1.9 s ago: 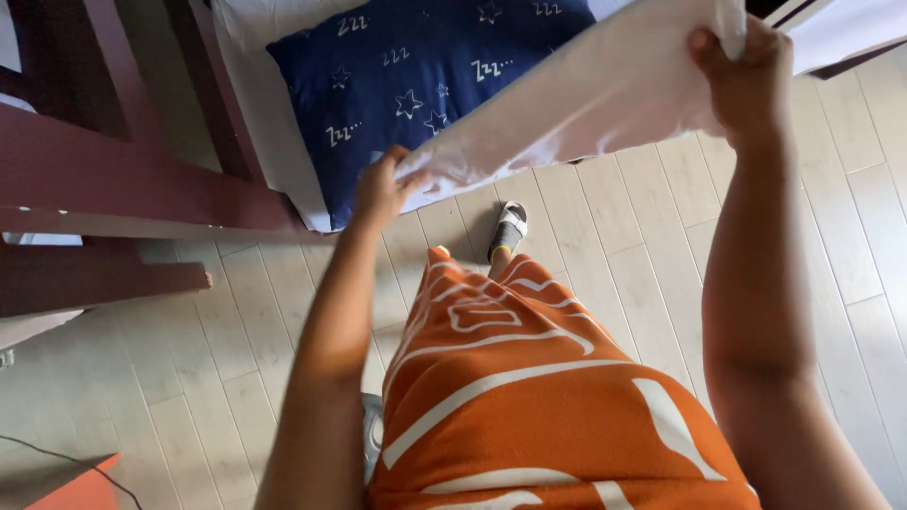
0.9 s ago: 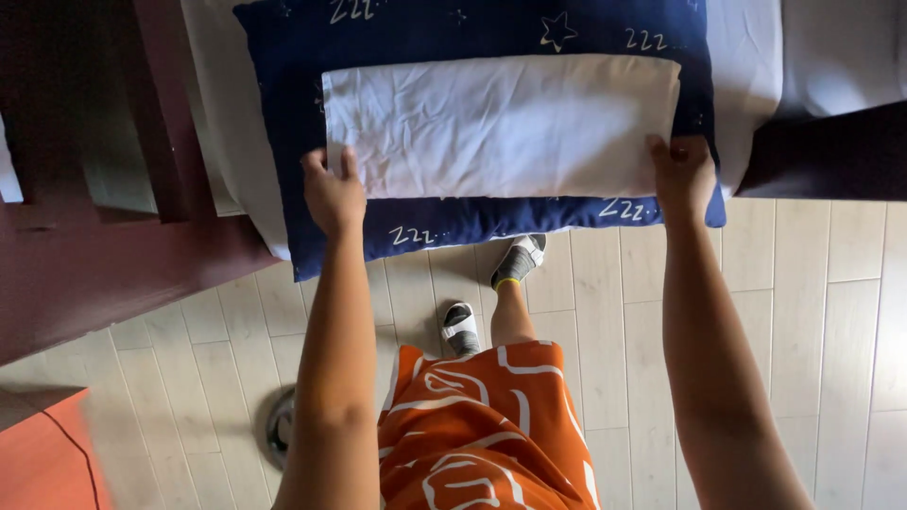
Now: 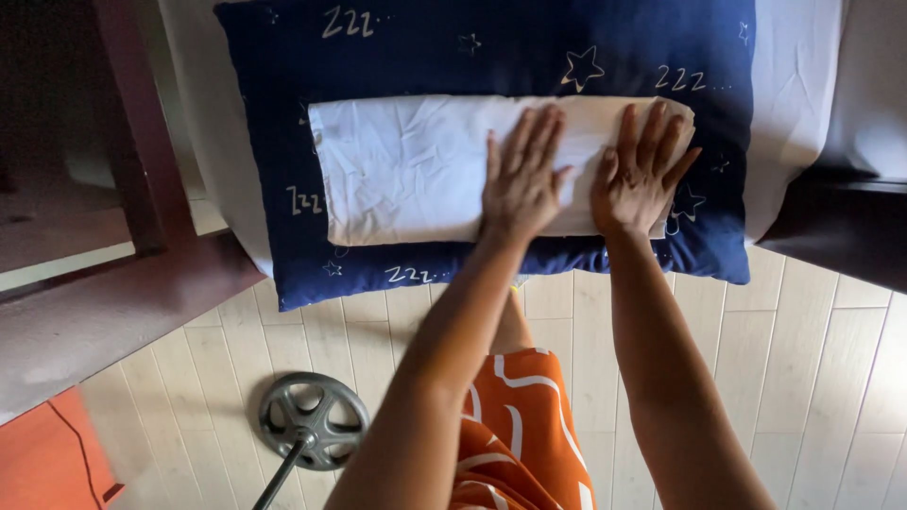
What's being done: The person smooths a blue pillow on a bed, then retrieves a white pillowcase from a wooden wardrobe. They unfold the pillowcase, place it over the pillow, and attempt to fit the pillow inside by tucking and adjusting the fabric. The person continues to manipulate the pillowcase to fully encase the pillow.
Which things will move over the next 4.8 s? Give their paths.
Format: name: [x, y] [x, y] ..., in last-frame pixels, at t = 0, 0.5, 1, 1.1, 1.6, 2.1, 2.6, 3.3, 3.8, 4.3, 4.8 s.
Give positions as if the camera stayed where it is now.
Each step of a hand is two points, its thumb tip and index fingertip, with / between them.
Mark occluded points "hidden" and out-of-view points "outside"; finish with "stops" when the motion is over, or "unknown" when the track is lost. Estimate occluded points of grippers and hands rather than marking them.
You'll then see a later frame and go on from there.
white pillowcase: [489, 167] [489, 167] [489, 167] [489, 167] [506, 166] [527, 89] [521, 187] stops
left hand: [576, 169]/[558, 117] [361, 141]/[336, 102] [355, 136]/[330, 100] [353, 136]/[328, 100] [353, 150]/[301, 123] [271, 111]/[247, 83] [364, 236]/[368, 202] [476, 159]/[446, 113] [390, 165]/[356, 130] [390, 166]/[355, 133] [653, 208]/[652, 159]
right hand: [609, 147]/[635, 102] [605, 147]/[626, 95] [508, 154]/[521, 111] [579, 151]/[607, 110] [645, 164]/[681, 147] [695, 155]/[718, 118] [679, 238]/[652, 213] [610, 151]/[646, 107] [409, 223]/[397, 185] [620, 167]/[657, 125] [638, 164]/[672, 120]

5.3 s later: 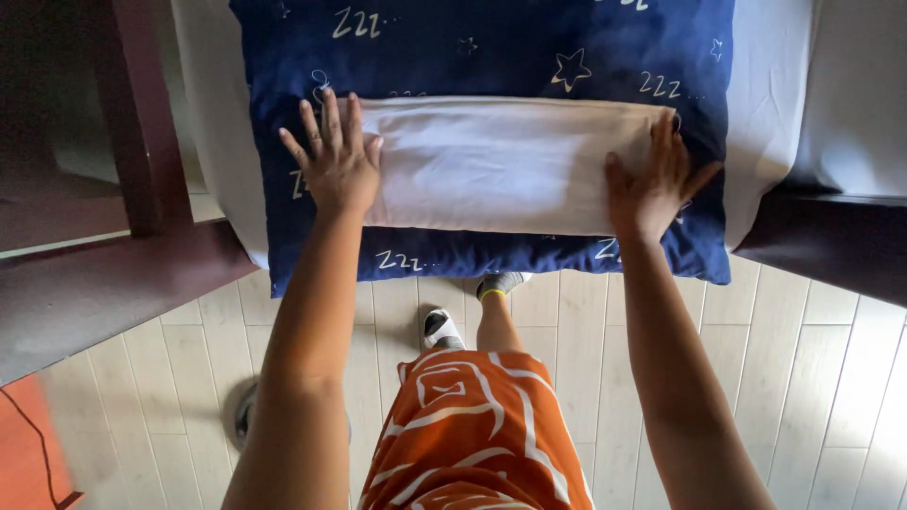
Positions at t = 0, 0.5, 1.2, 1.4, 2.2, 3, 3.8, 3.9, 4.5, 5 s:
white pillowcase: [499, 166] [507, 162] [497, 192] [491, 193] [494, 197] [486, 102] stops
left hand: [379, 137]/[350, 95] [424, 161]/[406, 116] [416, 289]/[424, 268] [573, 239]/[569, 190] [362, 180]/[311, 167] [350, 104]/[278, 89] [537, 117]/[517, 67] [440, 105]/[413, 67] [364, 127]/[327, 94] [427, 113]/[386, 77]
right hand: [605, 154]/[662, 115] [611, 181]/[632, 157] [667, 273]/[646, 245] [566, 214]/[574, 175] [631, 199]/[640, 200] [610, 118]/[699, 79] [576, 105]/[609, 61] [569, 102]/[603, 60] [417, 156]/[421, 104] [600, 135]/[637, 97]

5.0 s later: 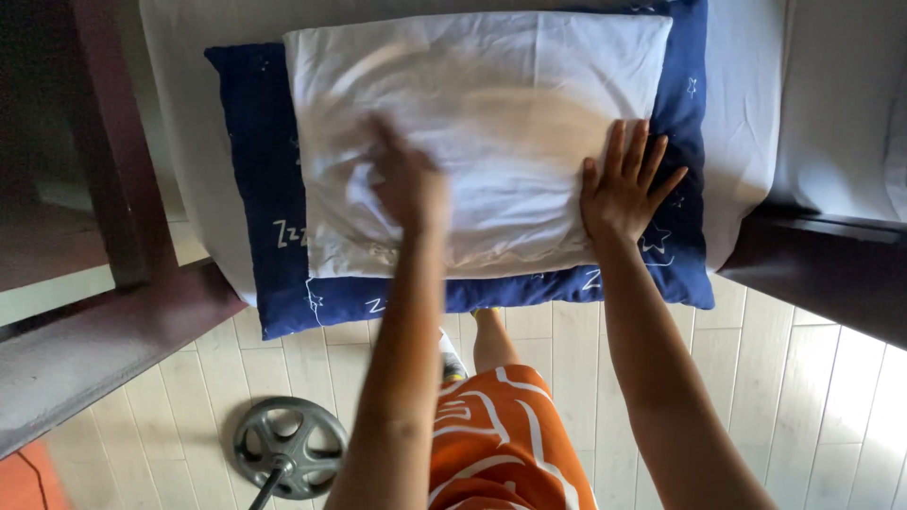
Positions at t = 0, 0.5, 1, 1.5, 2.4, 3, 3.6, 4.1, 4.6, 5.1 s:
white pillowcase: [475, 144] [475, 144] [475, 144] [475, 144] [475, 144] [487, 136] [487, 126] [494, 138] [496, 155] [485, 158]
left hand: [417, 147]/[375, 113] [452, 98]/[428, 52] [367, 104]/[332, 72] [364, 98]/[338, 64] [342, 109]/[319, 73] [358, 216]/[366, 207] [323, 120]/[282, 98] [282, 184]/[290, 187] [421, 238]/[415, 203] [496, 229]/[480, 184]
right hand: [587, 161]/[622, 123] [582, 162]/[623, 128] [405, 151]/[409, 96] [602, 67]/[632, 26] [606, 71]/[636, 29] [619, 234]/[612, 220] [646, 150]/[696, 129] [717, 192]/[712, 184] [654, 243]/[653, 259] [646, 241]/[649, 252]

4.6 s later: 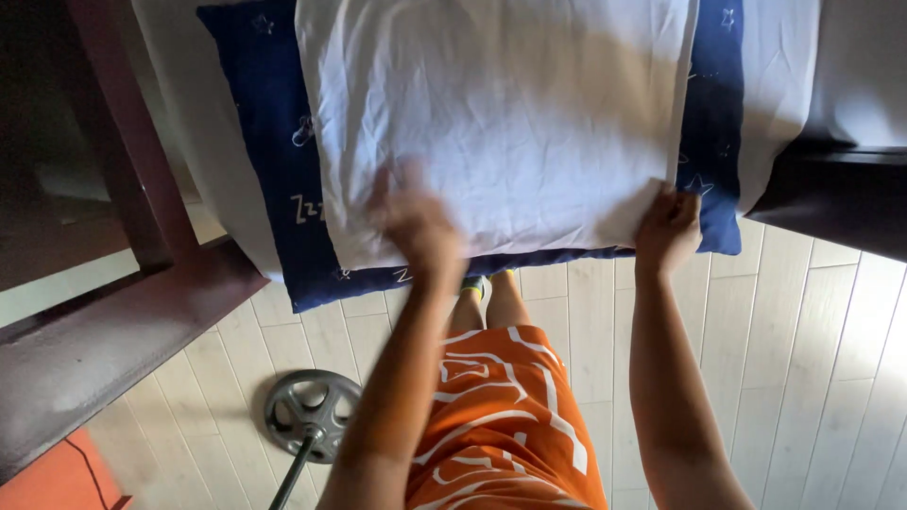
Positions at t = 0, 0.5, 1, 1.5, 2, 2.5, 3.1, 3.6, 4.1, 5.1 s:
white pillowcase: [503, 106] [492, 110] [505, 95] [505, 95] [505, 95] [505, 95] [516, 93] [521, 91] [543, 67] [518, 123]
left hand: [433, 197]/[425, 160] [508, 184]/[490, 137] [394, 196]/[356, 168] [390, 200]/[358, 168] [556, 71]/[560, 24] [366, 53]/[335, 18] [354, 35]/[311, 6] outside outside [609, 122]/[605, 60]
right hand: [670, 187]/[668, 205] [662, 186]/[664, 198] [419, 197]/[426, 150] [616, 120]/[651, 77] [631, 121]/[670, 83] [414, 112]/[418, 52] outside outside outside [609, 104]/[639, 57]

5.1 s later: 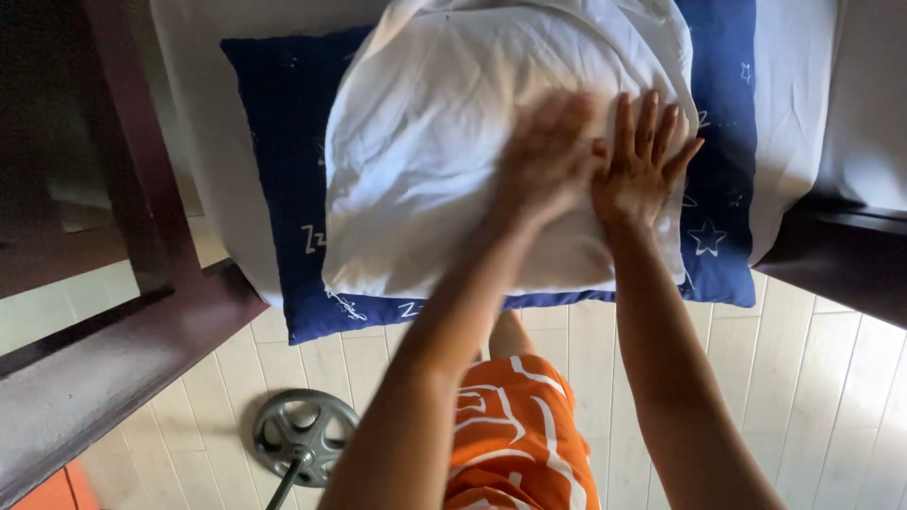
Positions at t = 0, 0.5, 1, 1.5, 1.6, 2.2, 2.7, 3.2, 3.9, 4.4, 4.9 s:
white pillowcase: [503, 153] [503, 153] [507, 147] [537, 125] [547, 128] [509, 212] [515, 206] [509, 184] [526, 190] stops
left hand: [595, 156]/[593, 95] [372, 115]/[337, 75] [374, 73]/[337, 50] [416, 27]/outside [403, 8]/[378, 15] [354, 159]/[334, 145] [568, 154]/[575, 111] [268, 94]/[275, 45] [633, 76]/[612, 59] [568, 171]/[585, 127] [380, 109]/[364, 70]
right hand: [597, 138]/[628, 93] [466, 154]/[479, 100] [631, 38]/outside outside outside [691, 176]/[702, 159] [600, 158]/[631, 108] [595, 156]/[628, 109] [593, 184]/[656, 141] [611, 169]/[626, 128] [479, 179]/[480, 143]

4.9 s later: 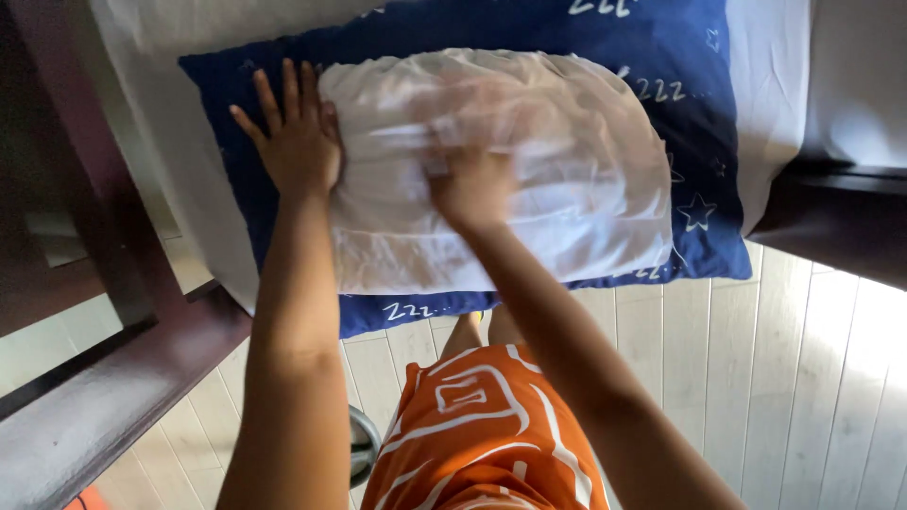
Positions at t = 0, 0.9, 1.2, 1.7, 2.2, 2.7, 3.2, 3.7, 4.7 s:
white pillowcase: [493, 173] [493, 173] [493, 173] [490, 143] [476, 133] [480, 122] [493, 129] [473, 244] outside
left hand: [325, 103]/[304, 65] [612, 177]/[597, 127] [389, 177]/[365, 136] [284, 63]/[266, 62] [614, 171]/[605, 116] [336, 105]/[307, 66] [210, 109]/[205, 103] [405, 242]/[405, 236] outside
right hand: [435, 166]/[432, 129] [594, 138]/[626, 95] [586, 137]/[620, 97] [659, 55]/[691, 26] [609, 141]/[639, 102] [614, 111]/[661, 80] [747, 133]/[746, 117] [555, 211]/[585, 162] outside/[619, 503]

